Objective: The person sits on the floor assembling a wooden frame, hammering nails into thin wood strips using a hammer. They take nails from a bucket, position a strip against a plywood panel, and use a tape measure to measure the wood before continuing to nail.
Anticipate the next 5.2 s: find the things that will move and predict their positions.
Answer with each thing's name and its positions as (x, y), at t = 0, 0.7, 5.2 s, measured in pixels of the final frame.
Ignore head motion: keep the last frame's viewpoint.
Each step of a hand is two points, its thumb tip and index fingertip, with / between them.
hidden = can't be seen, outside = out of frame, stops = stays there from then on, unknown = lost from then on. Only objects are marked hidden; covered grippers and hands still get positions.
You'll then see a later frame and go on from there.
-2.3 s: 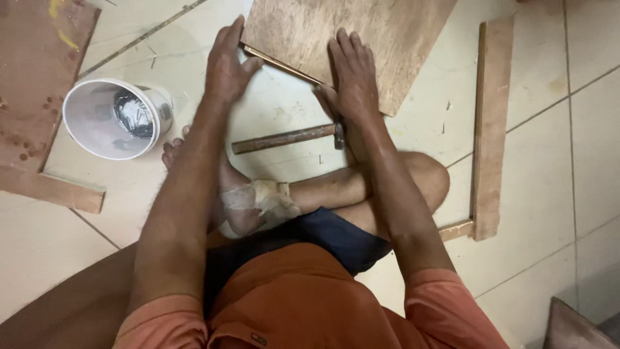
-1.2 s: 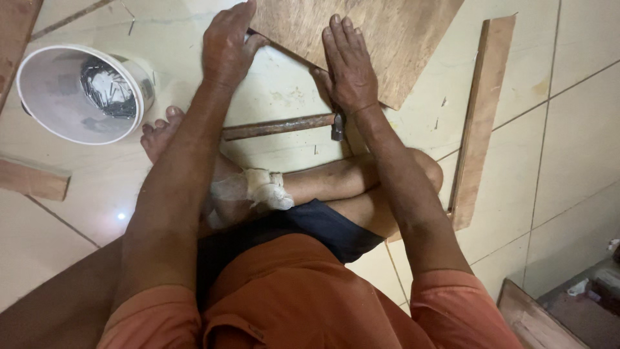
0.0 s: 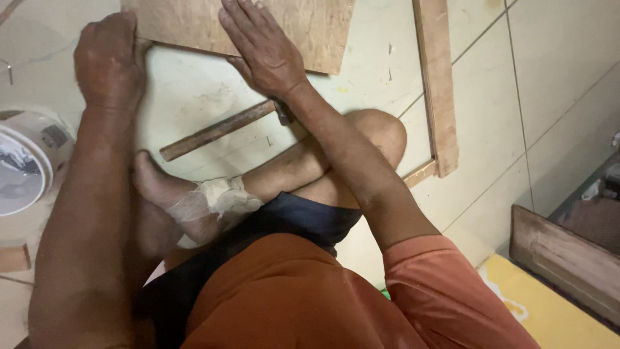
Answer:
square plywood panel: (247, 24) (263, 19) hidden
wooden-handled hammer: (228, 126) (228, 126) (136, 104)
left hand: (147, 42)/(134, 26) (135, 43)/(137, 27) (167, 150)/(140, 138)
right hand: (223, 56)/(212, 1) (238, 58)/(230, 14) unknown

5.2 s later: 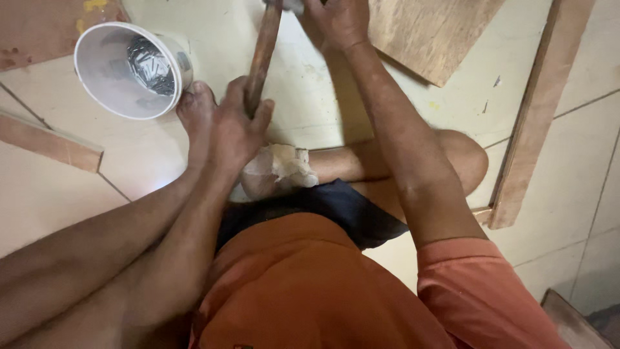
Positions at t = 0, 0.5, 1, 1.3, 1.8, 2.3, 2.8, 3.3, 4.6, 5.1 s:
square plywood panel: hidden hidden (415, 26) (415, 27) (416, 26) (416, 29) (412, 32) (410, 32) outside outside
wooden-handled hammer: (263, 53) (275, 43) (258, 41) (255, 45) (264, 44) (278, 44) (260, 41) (255, 48) (260, 34) (266, 91)
left hand: (265, 104)/(247, 85) (278, 78)/(271, 64) (265, 70)/(262, 59) (262, 73)/(261, 64) (271, 76)/(262, 63) (279, 82)/(273, 58) (265, 89)/(265, 70) (270, 98)/(263, 65) (261, 65)/(256, 62) (280, 103)/(265, 99)

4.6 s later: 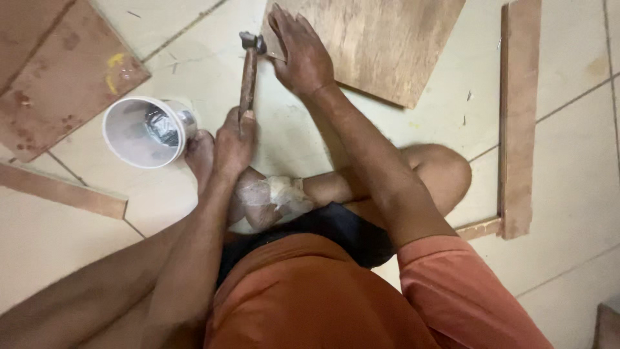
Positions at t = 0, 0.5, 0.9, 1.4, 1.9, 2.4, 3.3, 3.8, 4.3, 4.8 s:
square plywood panel: (368, 34) outside outside outside outside (355, 2) stops
wooden-handled hammer: (248, 87) (261, 133) stops
blue and white tape measure: hidden hidden (111, 149) (111, 149) (133, 140) (151, 80) (200, 24) (236, 25) (219, 11) (247, 17)
left hand: (250, 112)/(248, 110) (274, 141)/(261, 139) (251, 95)/(245, 77) (61, 118)/(35, 92) (152, 124)/(141, 109) (174, 115)/(156, 71) (212, 34)/(215, 21) unknown
right hand: (268, 55)/(276, 2) (284, 60)/(286, 19) (382, 62)/(433, 36) (392, 53)/(429, 33) (375, 91)/(395, 60) (311, 100)/(319, 60) (422, 80)/(436, 65) (425, 86)/(442, 72) (423, 78)/(440, 64) (422, 73)/(438, 59)

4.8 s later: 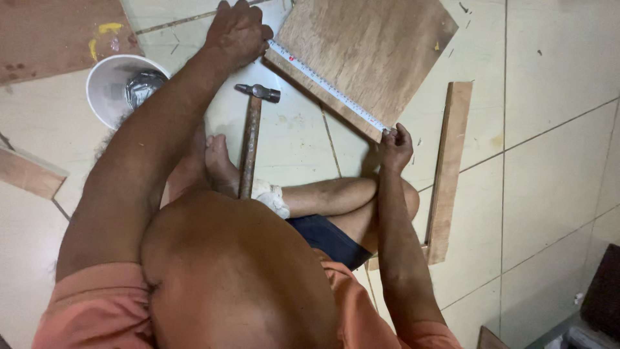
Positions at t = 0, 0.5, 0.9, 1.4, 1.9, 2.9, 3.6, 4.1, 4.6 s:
blue and white tape measure: (254, 37) (253, 37) (253, 37) (253, 41) (251, 41) (257, 37) (248, 131) (230, 148) (243, 106)
left hand: (264, 47)/(269, 40) (263, 44)/(268, 38) (264, 45)/(269, 38) (267, 51)/(264, 42) (264, 46)/(261, 43) (266, 36)/(270, 38) (266, 105)/(260, 112) (260, 120)/(252, 128) (272, 128)/(259, 132)
right hand: (387, 124)/(399, 116) (387, 124)/(399, 116) (387, 123)/(399, 116) (389, 129)/(400, 121) (390, 129)/(397, 121) (398, 122)/(404, 116) (392, 131)/(394, 127) (400, 138)/(396, 129) (392, 139)/(396, 136)

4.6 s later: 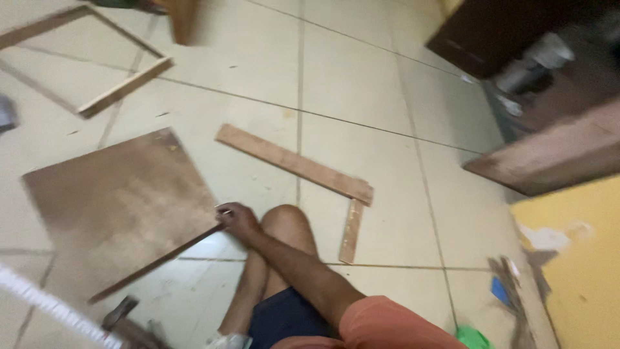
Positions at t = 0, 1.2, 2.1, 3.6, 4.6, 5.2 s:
blue and white tape measure: (108, 342) outside outside outside stops
left hand: (152, 317)/(154, 329) outside outside outside outside outside
right hand: (212, 213)/(214, 207) (191, 282)/(186, 279) (195, 282)/(189, 279) (193, 284)/(187, 282) (184, 283)/(179, 281) (177, 298)/(170, 290)

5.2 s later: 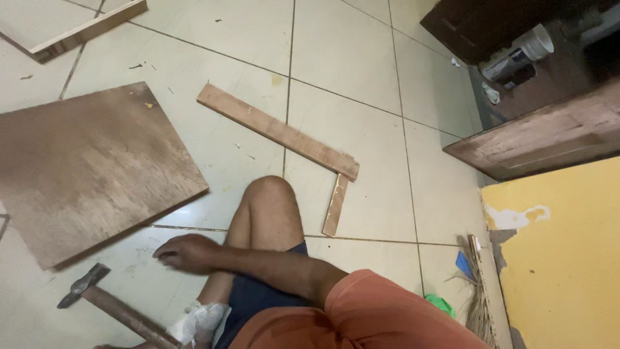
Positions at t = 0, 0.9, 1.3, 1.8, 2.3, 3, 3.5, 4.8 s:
wooden-handled hammer: (126, 315) (126, 315) (126, 315) (126, 315) (126, 315) (126, 315) (126, 310) (105, 278)
small metal nail: hidden hidden (120, 318) (142, 289) (120, 216) (105, 229) (99, 231) (98, 229)
left hand: (100, 317)/(93, 321) (113, 325)/(106, 333) (117, 327)/(111, 331) outside/(88, 340) (77, 315)/(82, 312) (123, 237)/(108, 233) (110, 301)/(84, 303) (141, 283)/(113, 289)
right hand: (152, 265)/(144, 257) (115, 320)/(113, 312) (124, 317)/(117, 311) (140, 288)/(130, 274) (118, 218)/(105, 214) (100, 228)/(90, 224) (100, 230)/(86, 228) (97, 230)/(84, 223)

